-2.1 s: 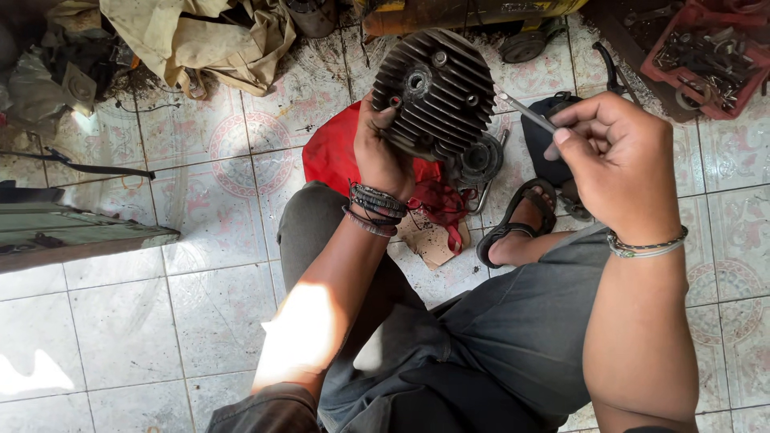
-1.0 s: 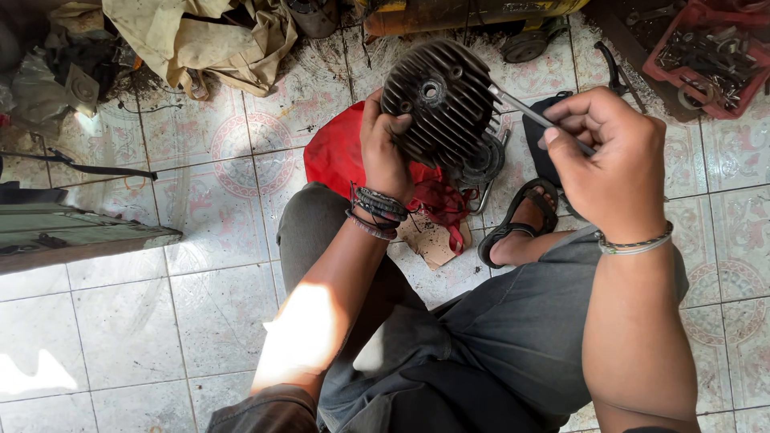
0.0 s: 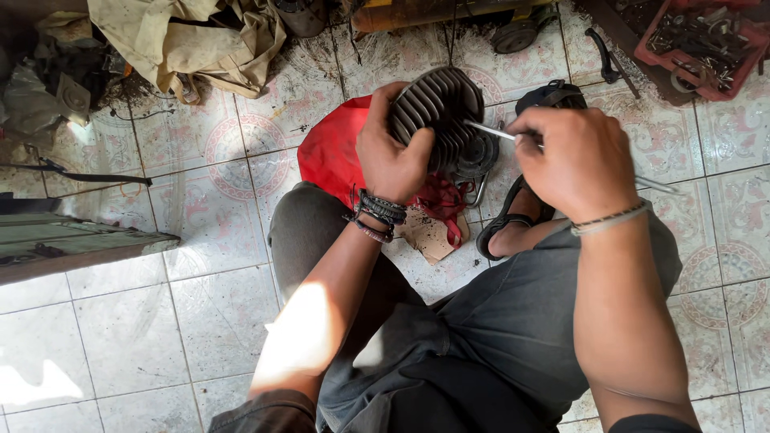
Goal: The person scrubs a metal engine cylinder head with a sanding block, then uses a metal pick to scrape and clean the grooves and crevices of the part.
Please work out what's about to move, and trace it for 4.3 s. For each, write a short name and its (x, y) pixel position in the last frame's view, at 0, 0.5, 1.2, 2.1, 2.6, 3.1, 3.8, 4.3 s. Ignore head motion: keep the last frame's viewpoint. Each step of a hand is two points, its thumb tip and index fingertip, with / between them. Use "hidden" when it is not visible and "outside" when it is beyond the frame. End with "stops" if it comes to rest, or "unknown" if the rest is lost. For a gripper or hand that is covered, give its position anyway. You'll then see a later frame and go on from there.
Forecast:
finned metal cylinder head: (436, 117) (432, 114) (432, 114) (431, 117) (422, 110) stops
long metal pick: (569, 155) (566, 143) (548, 136) (508, 144) (568, 138) (545, 158) (515, 170) (515, 164)
left hand: (425, 141)/(415, 102) (413, 132)/(401, 97) (424, 135)/(407, 93) (429, 139)/(410, 99) (407, 131)/(390, 100) (394, 125)/(384, 104) (405, 127)/(388, 104) (404, 124)/(386, 101)
right hand: (525, 147)/(512, 138) (528, 138)/(508, 123) (511, 129)/(496, 125) (477, 140)/(485, 124) (538, 136)/(532, 124) (510, 158)/(505, 150) (473, 179)/(464, 173) (471, 172)/(463, 173)

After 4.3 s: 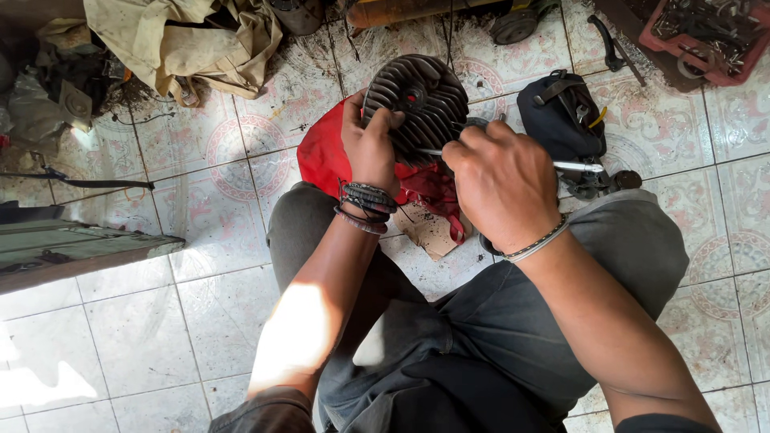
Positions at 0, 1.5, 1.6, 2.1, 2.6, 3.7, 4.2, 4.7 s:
finned metal cylinder head: (416, 108) (418, 106) (412, 102) (420, 102) (417, 98) (423, 112) (431, 115) (422, 100)
long metal pick: (510, 160) (513, 167) (507, 167) (528, 159) (530, 158) (514, 155) (524, 159) (553, 149)
left hand: (398, 122)/(379, 99) (391, 121)/(377, 103) (384, 119)/(372, 103) (393, 121)/(380, 103) (388, 118)/(378, 101) (391, 122)/(385, 113) (405, 126)/(395, 107) (386, 118)/(379, 102)
right hand: (466, 169)/(458, 170) (470, 175)/(460, 172) (465, 175)/(457, 169) (486, 164)/(478, 170) (487, 166)/(479, 165) (474, 162)/(465, 174) (482, 167)/(475, 177) (506, 148)/(491, 148)

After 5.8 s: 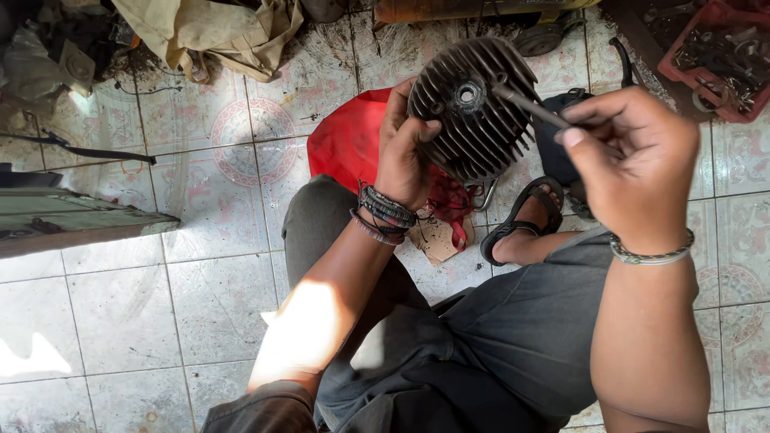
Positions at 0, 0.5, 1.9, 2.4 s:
finned metal cylinder head: (473, 108) (486, 118) (475, 124) (486, 130)
long metal pick: (577, 132) (593, 159) (572, 165) (597, 176)
left hand: (434, 135)/(429, 91) (467, 150)/(452, 101) (451, 152)/(444, 108) (465, 159)/(456, 113)
right hand: (569, 132)/(571, 121) (549, 157)/(543, 149) (527, 156)/(521, 155) (547, 175)/(542, 170)

